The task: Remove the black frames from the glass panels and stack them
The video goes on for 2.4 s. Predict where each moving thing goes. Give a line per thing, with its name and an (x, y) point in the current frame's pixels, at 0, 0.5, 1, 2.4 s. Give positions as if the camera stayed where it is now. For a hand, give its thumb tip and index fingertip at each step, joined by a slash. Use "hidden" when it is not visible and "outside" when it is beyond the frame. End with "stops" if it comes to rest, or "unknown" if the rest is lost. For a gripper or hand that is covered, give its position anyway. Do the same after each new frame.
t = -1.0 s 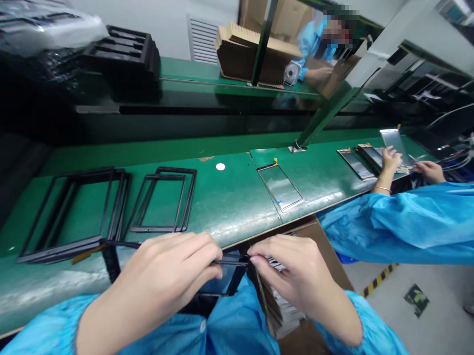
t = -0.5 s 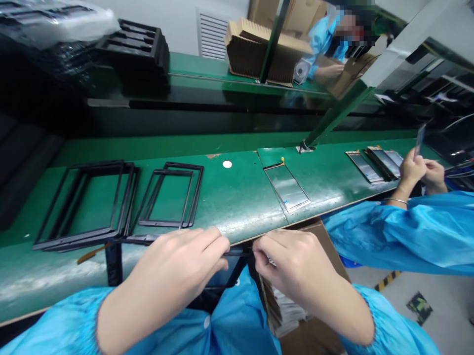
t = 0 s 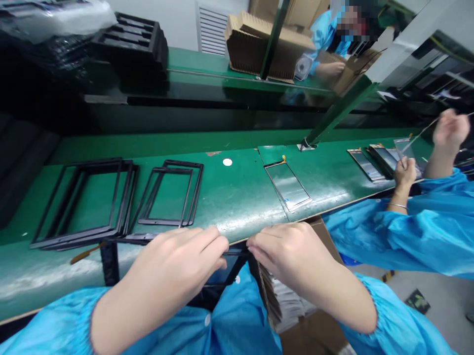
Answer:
glass panel with black frame: (175, 268) (170, 271) (170, 270) (163, 272)
left hand: (220, 252)/(213, 264) (215, 247)/(209, 266) (214, 246)/(207, 264) (211, 247)/(205, 265)

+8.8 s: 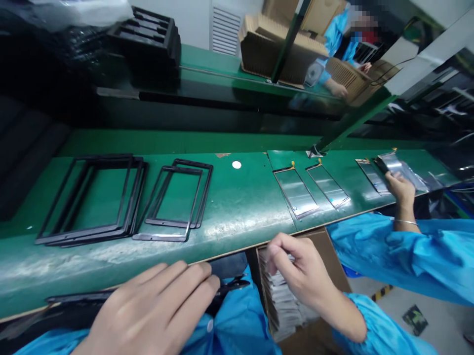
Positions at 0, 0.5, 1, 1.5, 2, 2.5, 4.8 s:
glass panel with black frame: (147, 303) (174, 322) outside outside outside outside outside
right hand: (269, 246)/(269, 269) (267, 300)/(256, 302) outside outside unknown

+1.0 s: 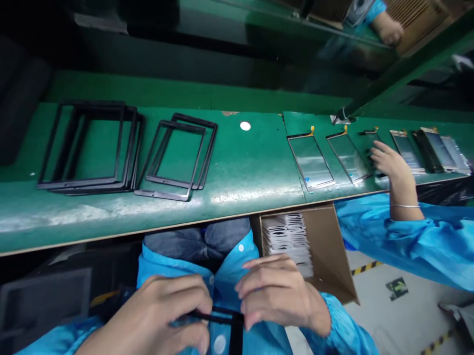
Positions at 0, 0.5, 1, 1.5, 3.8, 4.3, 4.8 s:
glass panel with black frame: (181, 337) (177, 343) (177, 344) (174, 347) (175, 338) (178, 331) (166, 318)
left hand: (210, 324)/(199, 332) (204, 337)/(195, 349) (201, 340)/(191, 352) (196, 346)/outside (200, 313)/(200, 326) (193, 315)/(207, 291) outside
right hand: (247, 337)/(242, 312) (239, 342)/(233, 320) unknown

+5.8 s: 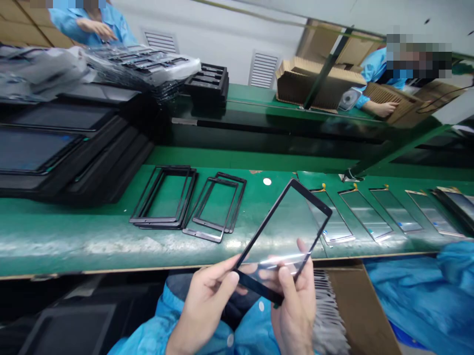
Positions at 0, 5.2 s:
glass panel with black frame: (283, 242) outside
left hand: (240, 271)/(245, 253) (68, 94)/(64, 91)

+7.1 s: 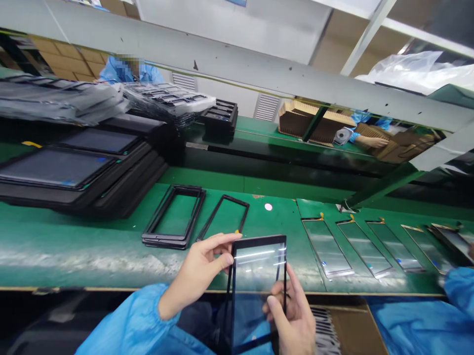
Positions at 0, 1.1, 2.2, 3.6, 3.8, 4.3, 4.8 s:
black-bordered glass panel: (258, 294) (254, 291) (253, 312) (235, 293) (236, 295) (242, 304) (242, 304)
black plastic frame: (253, 298) (253, 289) (249, 317) (234, 299) (234, 300) (239, 308) (238, 309)
left hand: (237, 255)/(241, 237) (236, 251)/(237, 234) (244, 290)/(256, 251) (244, 270)/(252, 268) (244, 272)/(255, 266) (235, 258)/(239, 248) (235, 261)/(238, 248)
right hand: (271, 292)/(286, 267) (269, 292)/(282, 266) (261, 271)/(257, 259) (277, 282)/(273, 271) (271, 277)/(265, 264) (284, 263)/(268, 265) (283, 264)/(269, 275)

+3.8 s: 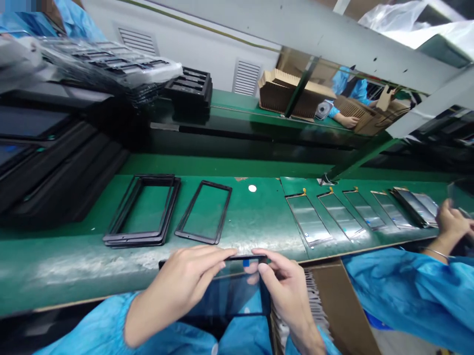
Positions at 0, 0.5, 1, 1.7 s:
black-bordered glass panel: (218, 288) (225, 295) (226, 295) (237, 269)
black plastic frame: (218, 290) (225, 297) (226, 297) (237, 271)
left hand: (226, 262)/(239, 253) (215, 251)/(221, 236) (215, 252)/(220, 237) (206, 245)/(207, 230)
right hand: (255, 263)/(249, 250) (268, 246)/(252, 250) (267, 248)/(253, 261) (292, 252)/(279, 237)

